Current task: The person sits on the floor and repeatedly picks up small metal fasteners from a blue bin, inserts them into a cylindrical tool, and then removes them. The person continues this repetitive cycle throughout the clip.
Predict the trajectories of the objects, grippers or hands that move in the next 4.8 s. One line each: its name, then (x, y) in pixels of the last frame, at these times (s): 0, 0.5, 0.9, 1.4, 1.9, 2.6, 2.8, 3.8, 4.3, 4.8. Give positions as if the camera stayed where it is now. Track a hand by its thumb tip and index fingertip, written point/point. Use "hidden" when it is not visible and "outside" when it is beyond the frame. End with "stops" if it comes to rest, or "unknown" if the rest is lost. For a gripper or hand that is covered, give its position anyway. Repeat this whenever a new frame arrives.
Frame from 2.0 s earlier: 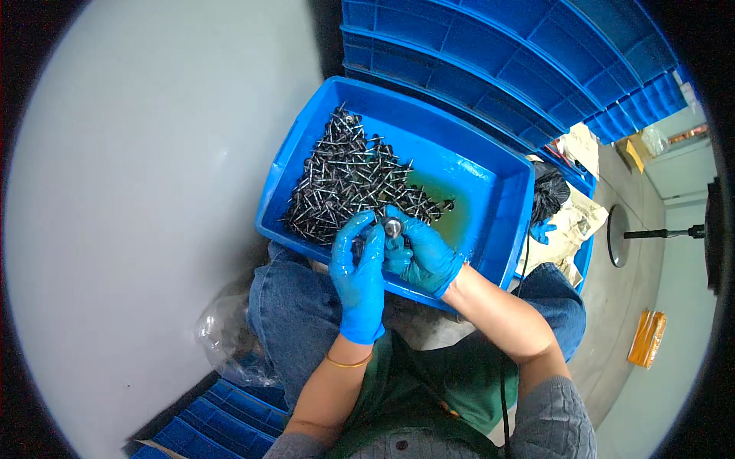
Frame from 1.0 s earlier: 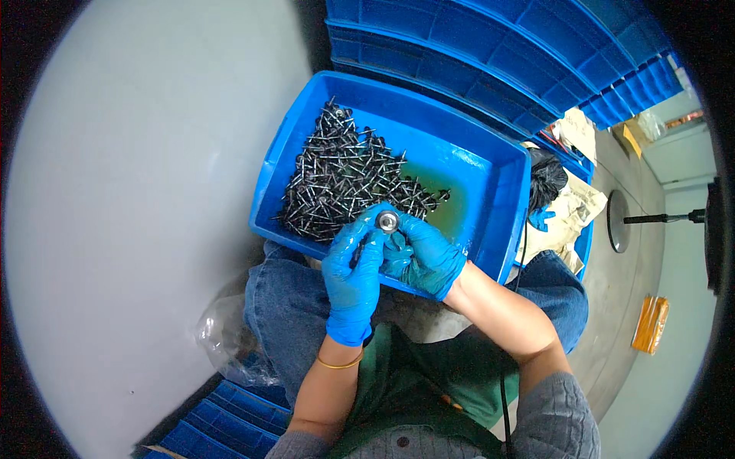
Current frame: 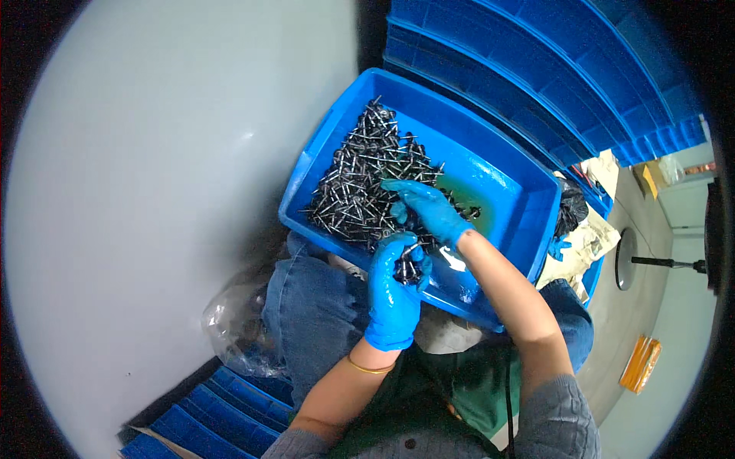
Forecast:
bunch of metal fasteners: (407, 267) (392, 263) (405, 257) (412, 269) (416, 270) (416, 265) (412, 263) (394, 271) (393, 259) (397, 262)
metal fastener with round head: hidden hidden (425, 219) (420, 235) (419, 253) (416, 243) (414, 244) hidden hidden hidden
metal fastener with round head: hidden hidden hidden hidden hidden hidden hidden (421, 200) (443, 232) (434, 247)
left hand: (396, 245)/(409, 239) (373, 244)/(375, 231) (398, 243)/(390, 224) (406, 238)/(417, 233) (409, 246)/(415, 248) (402, 232)/(416, 241) (401, 241)/(410, 239) (395, 244)/(388, 225) (417, 247)/(411, 230) (425, 249)/(428, 238)
right hand: (404, 193)/(389, 190) (354, 188)/(358, 195) (427, 208)/(424, 220) (422, 246)/(422, 223) (433, 248)/(418, 238) (450, 230)/(431, 226) (441, 202)/(422, 200) (428, 190)/(420, 202) (445, 225)/(438, 233) (435, 236)/(431, 243)

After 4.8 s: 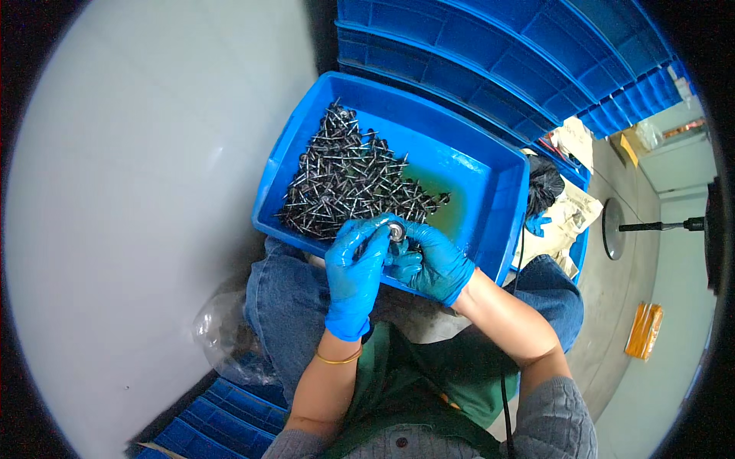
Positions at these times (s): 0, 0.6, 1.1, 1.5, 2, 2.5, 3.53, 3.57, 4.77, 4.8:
bunch of metal fasteners: (361, 250) (375, 263) (378, 260) (383, 257) (365, 255) (342, 258) (376, 247) stops
left hand: (386, 235)/(388, 224) (378, 235)/(378, 229) (375, 235)/(377, 232) (370, 231)/(375, 228) (340, 234)/(353, 225) (321, 231)/(328, 218) (402, 240)/(392, 226) (400, 240)/(391, 226) stops
right hand: (395, 222)/(391, 229) (397, 234)/(385, 220) (404, 239)/(384, 214) (398, 237)/(384, 222) (325, 197)/(312, 192) (338, 174)/(334, 177) (416, 231)/(416, 250) (413, 231)/(413, 250) (409, 227)/(397, 234) (410, 226)/(398, 233)

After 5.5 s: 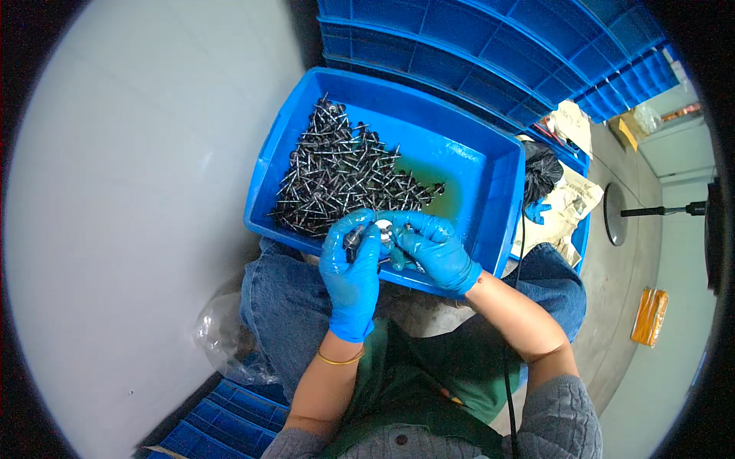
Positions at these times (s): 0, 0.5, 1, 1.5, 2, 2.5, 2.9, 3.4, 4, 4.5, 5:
bunch of metal fasteners: (354, 241) (380, 259) (348, 259) (344, 260) (375, 260) (397, 263) (370, 247) (365, 237) (350, 251) (375, 244) hidden
metal fastener with round head: hidden hidden hidden hidden (413, 211) (417, 228) (408, 228) hidden hidden hidden hidden
left hand: (375, 233)/(367, 217) (367, 231)/(371, 214) (325, 235)/(338, 222) (330, 236)/(324, 216) (377, 231)/(367, 212) (403, 233)/(397, 217) (397, 231)/(393, 221) (383, 228)/(380, 218) (340, 225)/(331, 212) (393, 231)/(386, 218) (445, 211)/(444, 202)
right hand: (394, 237)/(379, 223) (390, 246)/(375, 225) (310, 184)/(300, 180) (304, 179)/(302, 177) (413, 217)/(407, 198) (421, 238)/(413, 221) (426, 238)/(417, 223) (373, 203)/(361, 203) (306, 163)/(310, 159) (447, 175)/(446, 195) (457, 200)/(446, 223)

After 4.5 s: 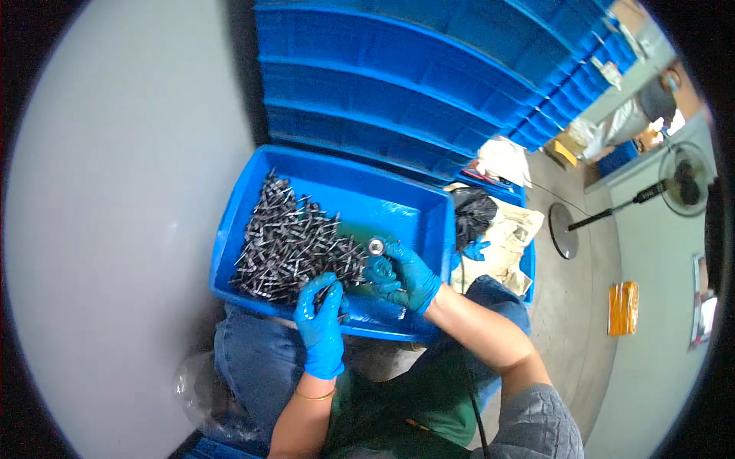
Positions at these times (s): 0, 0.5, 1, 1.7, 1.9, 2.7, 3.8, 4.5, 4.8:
bunch of metal fasteners: (324, 301) hidden hidden (401, 272) (397, 272) (396, 278) hidden hidden (332, 303)
metal fastener with round head: (377, 247) hidden hidden (430, 257) (427, 256) (423, 258) hidden hidden hidden
left hand: (337, 289)/(330, 278) (378, 267)/(378, 260) (411, 264)/(407, 245) (419, 258)/(419, 248) (418, 268)/(414, 252) (416, 268)/(416, 256) (401, 266)/(398, 258) (356, 274)/(353, 265) (318, 282)/(318, 272)
right hand: (378, 237)/(378, 254) (388, 256)/(381, 277) (412, 239)/(404, 246) (431, 248)/(432, 259) (426, 246)/(430, 260) (421, 248)/(421, 260) (417, 248)/(413, 262) (419, 236)/(402, 236) (310, 228)/(306, 223)

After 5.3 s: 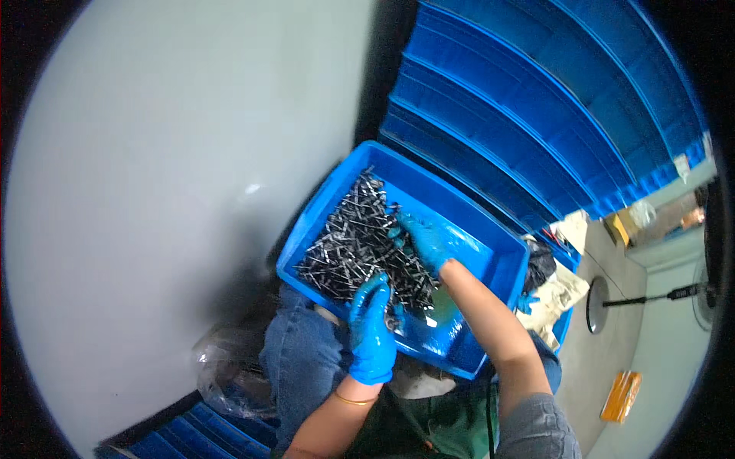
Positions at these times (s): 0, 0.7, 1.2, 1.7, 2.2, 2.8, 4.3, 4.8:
bunch of metal fasteners: (392, 318) (434, 337) (441, 353) (436, 353) (435, 345) (439, 346) (434, 341) (435, 340)
metal fastener with round head: hidden (478, 320) (460, 326) (453, 329) (453, 321) (452, 328) (449, 318) (451, 316)
left hand: (384, 293)/(383, 280) (454, 334)/(454, 322) (445, 322)/(453, 317) (446, 321)/(454, 321) (441, 314)/(450, 316) (442, 316)/(450, 320) (436, 310)/(448, 313) (444, 311)/(452, 308)
right hand: (402, 217)/(397, 221) (482, 313)/(476, 324) (468, 342)/(470, 323) (471, 325)/(461, 327) (474, 334)/(465, 323) (463, 323)/(457, 320) (468, 317)/(457, 311) (464, 328)/(457, 310)

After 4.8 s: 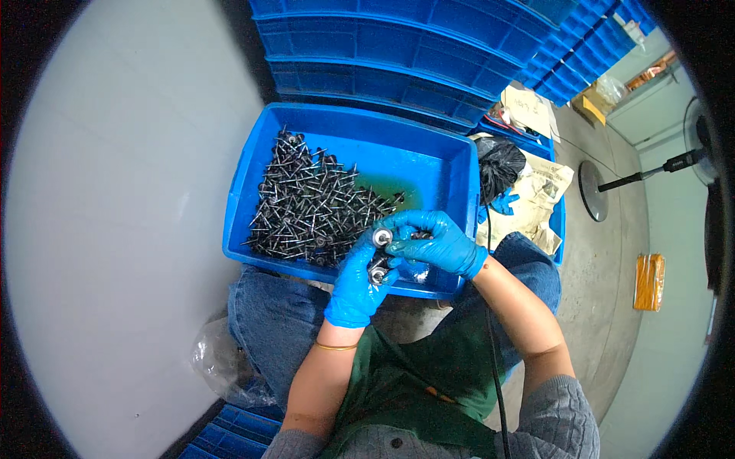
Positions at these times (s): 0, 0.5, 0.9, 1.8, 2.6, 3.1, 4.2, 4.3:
bunch of metal fasteners: (379, 269) (360, 255) (334, 255) (308, 255) (316, 255) (343, 259) hidden hidden
metal fastener with round head: hidden hidden hidden (351, 212) (353, 229) (347, 233) hidden hidden
left hand: (376, 235)/(387, 229) (338, 230)/(358, 222) (318, 240)/(324, 231) (330, 238)/(319, 228) (339, 238)/(331, 226) (325, 234)/(344, 228) (274, 351)/(279, 350) (277, 350)/(279, 348)
right hand: (395, 246)/(383, 229) (351, 198)/(342, 190) (300, 162)/(297, 161) (353, 204)/(350, 215) (351, 221)/(350, 234) (358, 231)/(350, 243) (305, 173)/(304, 166) (304, 174)/(304, 167)

